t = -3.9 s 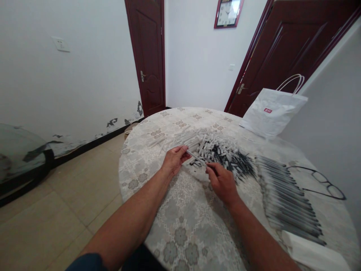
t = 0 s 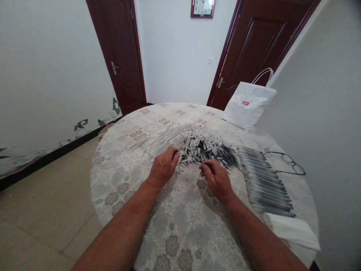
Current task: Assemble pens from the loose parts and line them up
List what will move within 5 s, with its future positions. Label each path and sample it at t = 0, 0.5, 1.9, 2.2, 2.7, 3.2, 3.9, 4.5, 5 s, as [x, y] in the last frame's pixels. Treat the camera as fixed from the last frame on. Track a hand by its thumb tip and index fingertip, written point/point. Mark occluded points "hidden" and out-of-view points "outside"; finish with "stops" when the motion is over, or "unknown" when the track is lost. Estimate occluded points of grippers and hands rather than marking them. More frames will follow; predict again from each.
translucent pen barrel: [177, 154] [183, 162] [176, 155] [176, 155] [182, 159] [190, 167] [162, 146] [167, 148] [182, 156]
black ink refill: [202, 169] [193, 168] [191, 165] [190, 164] hidden hidden hidden hidden hidden
left hand: [180, 156]/[179, 153] [186, 164]/[183, 166] [177, 149]/[176, 152] [178, 150]/[177, 152] [184, 154]/[182, 157] [189, 162]/[189, 164] [162, 143]/[165, 146] [171, 146]/[170, 149] [186, 156]/[183, 155]
right hand: [204, 167]/[203, 166] [197, 175]/[195, 177] [198, 173]/[197, 174] [199, 172]/[196, 172] [197, 172]/[196, 171] [196, 173]/[200, 176] [183, 167]/[180, 164] [192, 161]/[189, 159] [198, 164]/[197, 162]

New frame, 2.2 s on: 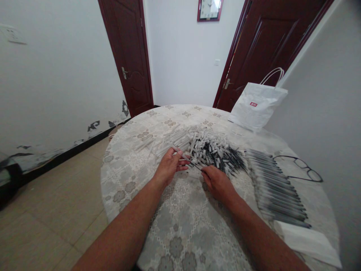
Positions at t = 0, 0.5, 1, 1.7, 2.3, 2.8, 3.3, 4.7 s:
translucent pen barrel: [181, 156] [187, 160] [194, 168] [167, 147] [172, 149] [187, 157] [188, 158] [189, 160]
left hand: [183, 151]/[182, 153] [189, 155]/[187, 158] [194, 163]/[194, 165] [167, 144]/[171, 146] [177, 147]/[176, 150] [191, 157]/[188, 157] [193, 159]/[188, 157] [195, 162]/[192, 162]
right hand: [204, 174]/[201, 174] [202, 174]/[200, 172] [201, 174]/[205, 178] [188, 168]/[185, 165] [197, 163]/[194, 160] [203, 165]/[202, 163] [202, 166]/[202, 164] [206, 166]/[204, 176]

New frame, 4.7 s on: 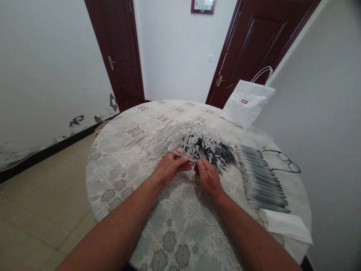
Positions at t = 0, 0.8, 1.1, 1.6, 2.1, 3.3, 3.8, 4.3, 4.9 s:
translucent pen barrel: [182, 156] [182, 156] [185, 158] [183, 158] [184, 157] [205, 152] [203, 152] [196, 154] [196, 155]
left hand: [189, 158]/[185, 158] [189, 157]/[186, 158] [189, 158]/[185, 158] [189, 158]/[185, 158] [188, 157]/[185, 158] [182, 167]/[186, 164] [181, 165]/[182, 164] [181, 154]/[181, 152] [181, 153]/[180, 151]
right hand: [199, 162]/[197, 172] [197, 165]/[197, 164] [199, 163]/[196, 168] [198, 164]/[196, 169] [200, 162]/[198, 172] [216, 154]/[215, 153] [216, 154]/[214, 153] [213, 156]/[211, 155] [212, 157]/[210, 156]

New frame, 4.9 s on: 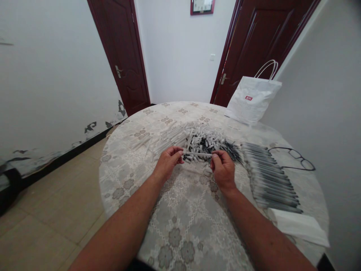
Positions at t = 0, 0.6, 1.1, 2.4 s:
translucent pen barrel: [198, 154] [188, 158] [188, 159] [259, 148]
left hand: [184, 152]/[183, 151] [176, 146]/[175, 146] [177, 147]/[177, 149] [192, 159]/[191, 161]
right hand: [214, 155]/[212, 155] [197, 167]/[194, 162] [196, 168]/[192, 165] [265, 154]/[263, 155]

